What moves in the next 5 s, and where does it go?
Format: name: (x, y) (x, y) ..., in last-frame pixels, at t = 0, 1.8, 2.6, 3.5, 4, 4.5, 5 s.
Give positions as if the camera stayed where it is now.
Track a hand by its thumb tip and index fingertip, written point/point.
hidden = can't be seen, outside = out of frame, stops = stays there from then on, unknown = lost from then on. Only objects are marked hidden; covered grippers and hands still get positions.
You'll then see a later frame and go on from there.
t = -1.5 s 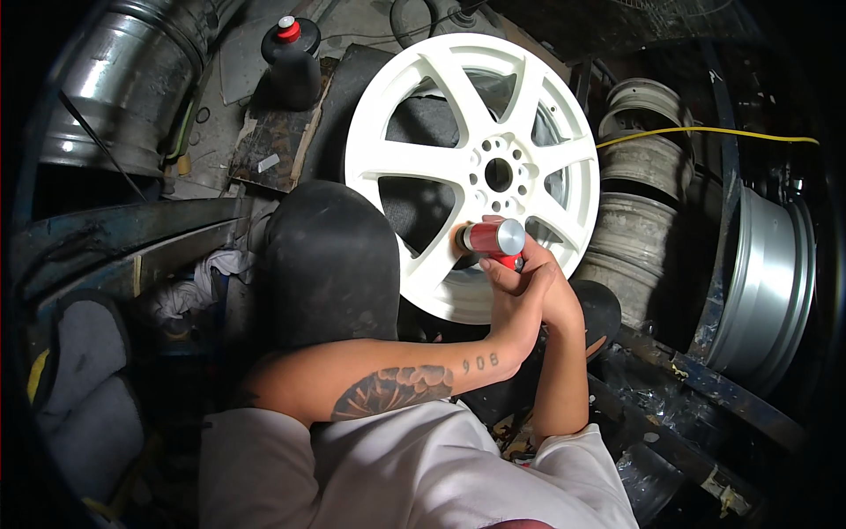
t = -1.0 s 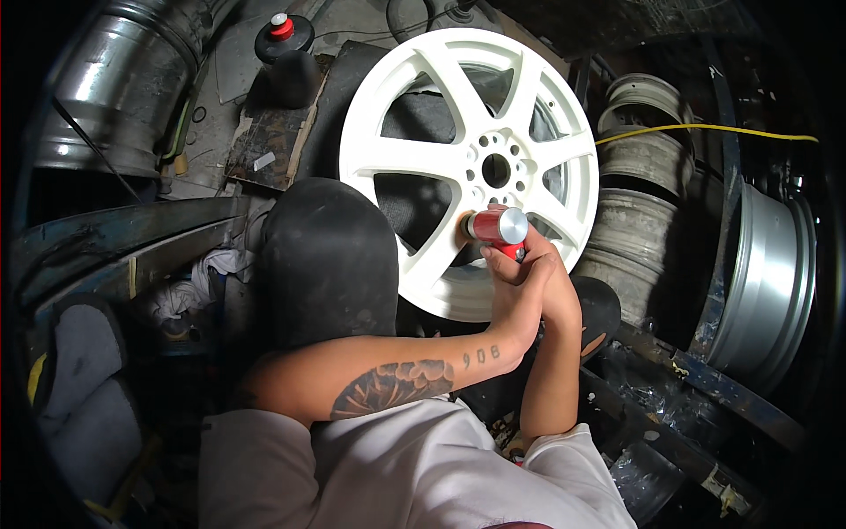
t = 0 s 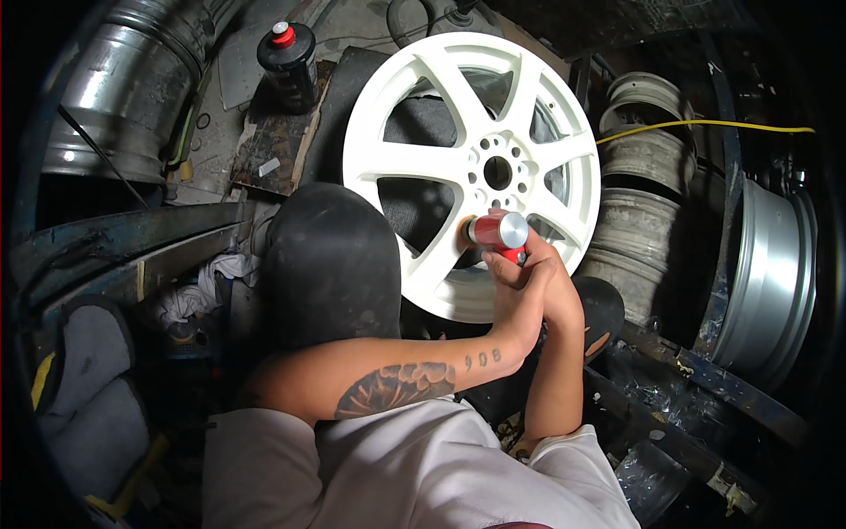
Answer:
red and silver pneumatic mini polisher: (496, 231) (494, 230) (530, 214) (548, 219) (553, 215) (534, 207) (543, 210)
left hand: (547, 259)/(507, 247) (547, 259)/(507, 249) (563, 274)/(534, 250) (564, 282)/(537, 228) (563, 278)/(551, 236) (542, 243)/(534, 231) (555, 241)/(549, 237)
right hand: (487, 258)/(493, 222) (485, 255)/(490, 221) (515, 242)/(516, 211) (541, 244)/(547, 209) (531, 237)/(540, 207) (515, 232)/(527, 202) (530, 246)/(559, 203)

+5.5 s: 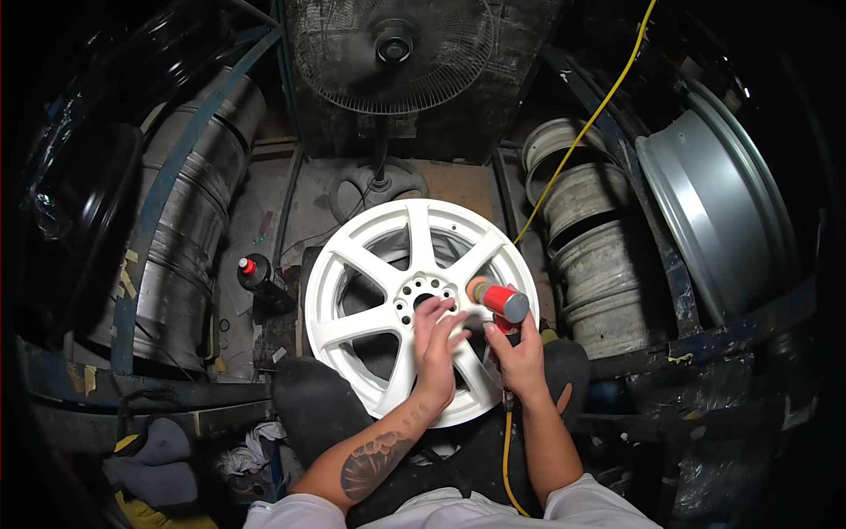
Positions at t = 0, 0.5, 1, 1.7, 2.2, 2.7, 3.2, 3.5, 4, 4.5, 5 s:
red and silver pneumatic mini polisher: (501, 302) (465, 324) (428, 342) (430, 339) (425, 343) (420, 350) (415, 360) (419, 347) (418, 360) (419, 354) (418, 351)
left hand: (449, 320)/(457, 310) (491, 344)/(489, 339) (454, 347)/(457, 353) (454, 352)/(466, 356) (446, 357)/(467, 356) (444, 355)/(469, 354) (442, 364)/(462, 359) (446, 363)/(464, 354) stops
right hand: (487, 327)/(504, 294) (458, 348)/(462, 324) (423, 362)/(427, 341) (426, 361)/(433, 332) (427, 365)/(425, 335) (426, 364)/(421, 335) (425, 379)/(416, 344) (425, 369)/(421, 331) (424, 376)/(420, 343) (425, 375)/(424, 347) (424, 377)/(421, 341)

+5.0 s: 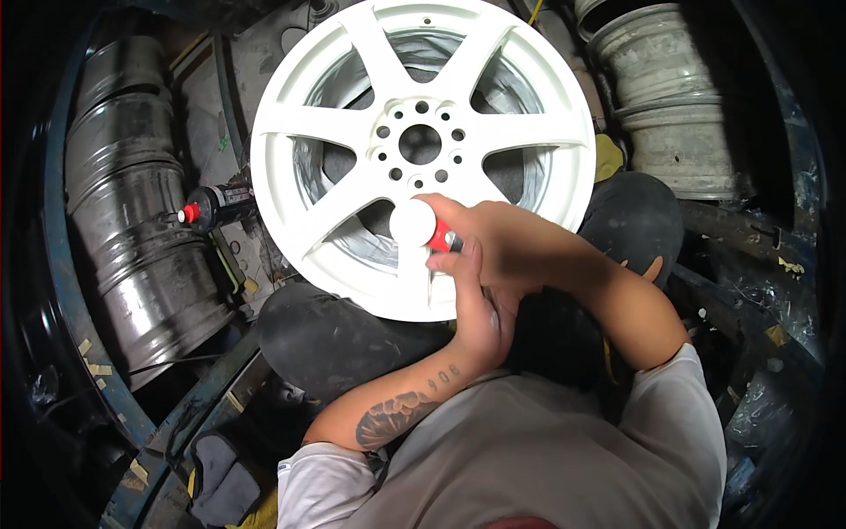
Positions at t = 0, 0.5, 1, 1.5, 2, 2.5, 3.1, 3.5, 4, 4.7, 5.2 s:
red and silver pneumatic mini polisher: (422, 226) (432, 198) (424, 200) (420, 228) (428, 218) (424, 220) (423, 223) (433, 211) (424, 227) (426, 229) (432, 208)
left hand: (461, 235)/(498, 211) (461, 220)/(502, 206) (455, 219)/(504, 207) (466, 240)/(502, 213) (463, 237)/(493, 212) (460, 238)/(494, 216) (461, 236)/(493, 216) (465, 235)/(500, 213) (464, 234)/(489, 209) (465, 238)/(501, 214) (469, 229)/(503, 207)
right hand: (438, 266)/(425, 203) (441, 245)/(433, 191) (439, 241)/(430, 190) (443, 260)/(431, 209) (439, 250)/(423, 198) (435, 255)/(419, 202) (443, 259)/(425, 202) (446, 255)/(429, 194) (440, 255)/(426, 198) (440, 261)/(426, 196) (442, 253)/(427, 190)

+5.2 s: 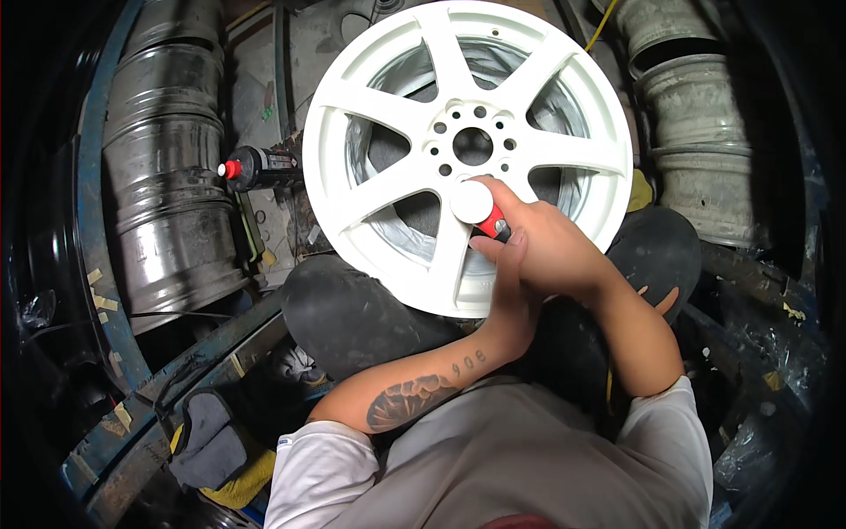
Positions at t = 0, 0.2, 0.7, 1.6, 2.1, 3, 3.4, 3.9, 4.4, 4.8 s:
red and silver pneumatic mini polisher: (478, 208) (470, 225) (476, 207) (474, 220) (477, 213) (472, 218) (469, 232) (480, 232) (482, 233) (429, 230)
left hand: (513, 232)/(542, 220) (511, 240)/(538, 222) (511, 233)/(539, 219) (516, 238)/(548, 226) (516, 240)/(548, 229) (517, 234)/(553, 236) (517, 243)/(552, 243) (515, 251)/(544, 241) (513, 251)/(543, 239) (463, 234)/(502, 221)
right hand: (481, 251)/(476, 191) (480, 259)/(471, 196) (479, 248)/(476, 186) (480, 253)/(473, 194) (479, 255)/(477, 197) (474, 258)/(471, 202) (475, 274)/(466, 228) (486, 277)/(473, 229) (481, 273)/(469, 229) (430, 271)/(424, 226)

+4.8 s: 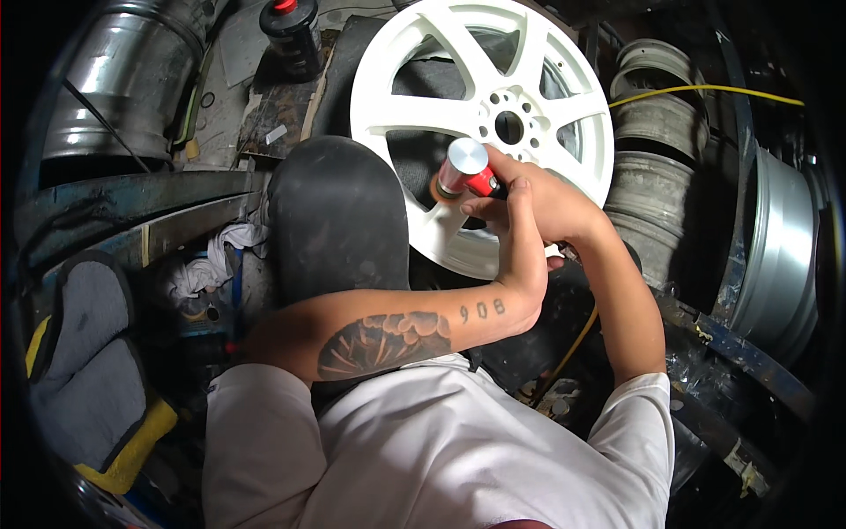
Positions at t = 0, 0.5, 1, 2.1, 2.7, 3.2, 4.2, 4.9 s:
red and silver pneumatic mini polisher: (465, 168) (492, 142) (532, 198) (491, 201) (492, 205) (490, 199) (496, 200) (489, 196)
left hand: (522, 182)/(507, 195) (525, 168)/(506, 182) (567, 248)/(516, 243) (542, 243)/(544, 241) (545, 242)/(550, 247) (539, 241)/(543, 243) (546, 240)/(545, 241) (545, 238)/(536, 236)
right hand: (465, 203)/(464, 162) (480, 177)/(495, 146) (512, 224)/(519, 201) (481, 234)/(489, 180) (486, 240)/(496, 190) (486, 234)/(497, 185) (490, 236)/(500, 183) (483, 229)/(494, 177)

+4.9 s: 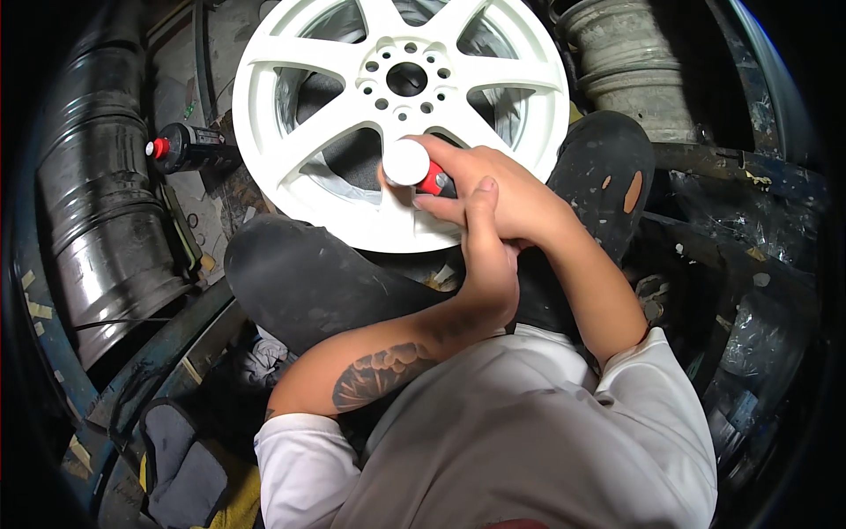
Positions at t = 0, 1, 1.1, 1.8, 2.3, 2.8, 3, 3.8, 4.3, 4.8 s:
red and silver pneumatic mini polisher: (411, 168) (440, 151) (431, 159) (413, 161) (423, 160) (414, 170) (412, 158) (420, 183) (427, 187) (433, 181)
left hand: (483, 177)/(500, 167) (513, 183)/(523, 185) (506, 184)/(516, 184) (489, 172)/(510, 156) (492, 176)/(517, 164) (474, 177)/(499, 156) (466, 173)/(492, 152) (506, 194)/(519, 190) (507, 193)/(513, 187) (509, 191)/(525, 184)
right hand: (426, 203)/(409, 144) (444, 192)/(446, 132) (438, 199)/(434, 140) (429, 197)/(415, 139) (439, 200)/(460, 181) (439, 208)/(458, 188) (438, 199)/(460, 190) (436, 214)/(459, 202) (447, 219)/(460, 201) (450, 216)/(453, 195)

